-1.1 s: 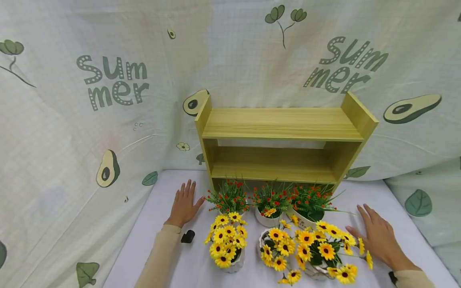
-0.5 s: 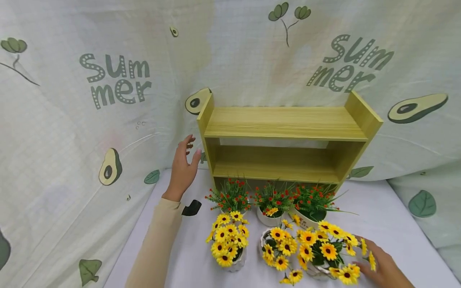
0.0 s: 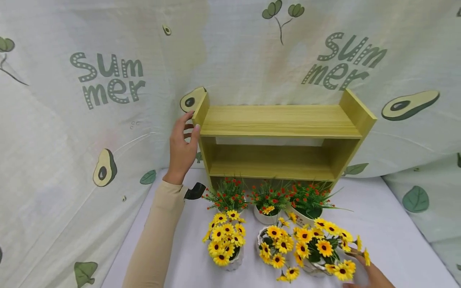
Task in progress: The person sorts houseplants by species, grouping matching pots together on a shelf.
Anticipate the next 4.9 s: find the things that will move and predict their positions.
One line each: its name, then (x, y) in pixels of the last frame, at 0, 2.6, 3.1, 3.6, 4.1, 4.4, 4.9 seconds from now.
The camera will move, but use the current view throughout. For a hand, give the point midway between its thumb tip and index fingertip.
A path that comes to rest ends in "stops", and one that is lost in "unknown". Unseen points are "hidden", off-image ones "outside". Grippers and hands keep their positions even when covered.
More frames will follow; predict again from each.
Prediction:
yellow sunflowers in wide white pot with twine: (323, 252) hidden (356, 146) (341, 95) (340, 91) (344, 91) (345, 91)

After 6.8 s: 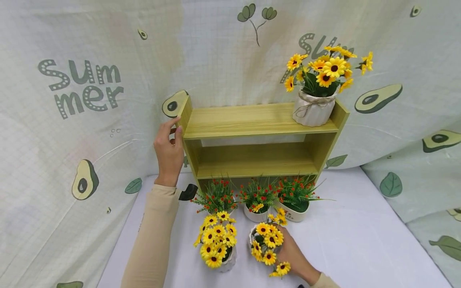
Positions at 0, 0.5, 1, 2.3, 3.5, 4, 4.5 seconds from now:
yellow sunflowers in round white pot with twine: (266, 242) (280, 235) (291, 163) (268, 94) stops
right hand: (270, 242) (281, 232) (296, 160) (272, 98) (243, 242) (225, 253) (222, 253)

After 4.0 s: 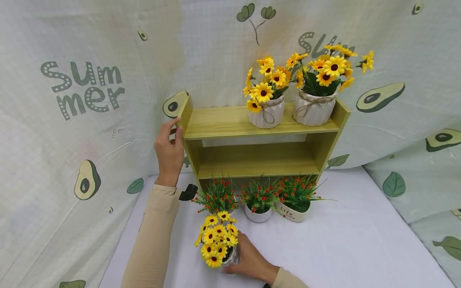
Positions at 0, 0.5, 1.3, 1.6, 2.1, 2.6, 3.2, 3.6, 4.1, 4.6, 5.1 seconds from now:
yellow sunflowers in white ribbed pot: (220, 241) (220, 242) (233, 216) (228, 176) (213, 117) (209, 99) (210, 93) stops
right hand: (225, 252) (222, 252) (237, 223) (232, 184) (211, 126) (210, 106) (214, 98) (222, 129) (252, 195) (284, 221) (310, 213)

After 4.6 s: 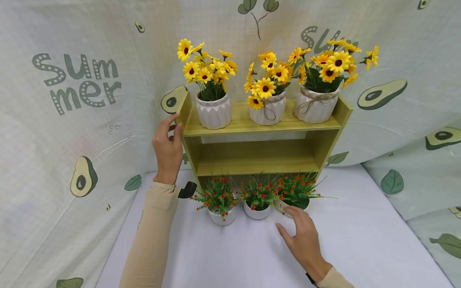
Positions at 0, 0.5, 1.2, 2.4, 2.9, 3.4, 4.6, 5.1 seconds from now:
red-flowered plant in oval lettered pot: (295, 194) (295, 194) (297, 198) (308, 173) (303, 160) (293, 153) stops
right hand: (283, 219) (309, 210) (303, 204) (316, 182) (309, 167) (299, 153) (285, 209) (263, 206)

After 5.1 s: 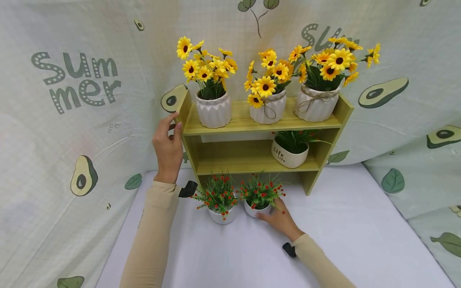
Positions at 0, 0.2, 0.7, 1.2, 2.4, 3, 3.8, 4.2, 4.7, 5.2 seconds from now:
red-flowered plant in small round white pot: (258, 197) (258, 197) (263, 200) (274, 200) (252, 149) stops
red-flowered plant in round white pot: (220, 199) (220, 199) (220, 199) (220, 199) (220, 199) (220, 199) (219, 199) (219, 199) (220, 200) (229, 209)
right hand: (263, 205) (260, 203) (266, 207) (277, 201) (254, 156) (250, 189) (227, 207) (225, 205) (224, 205) (233, 215)

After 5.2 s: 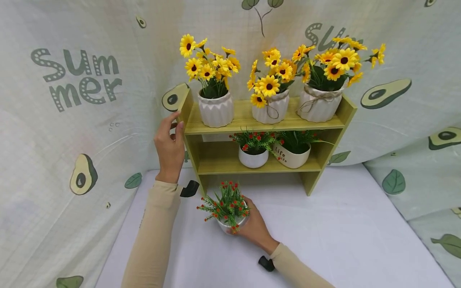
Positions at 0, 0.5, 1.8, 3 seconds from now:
red-flowered plant in round white pot: (230, 210) (231, 200) (216, 156) (211, 151)
right hand: (234, 215) (235, 206) (221, 159) (216, 153)

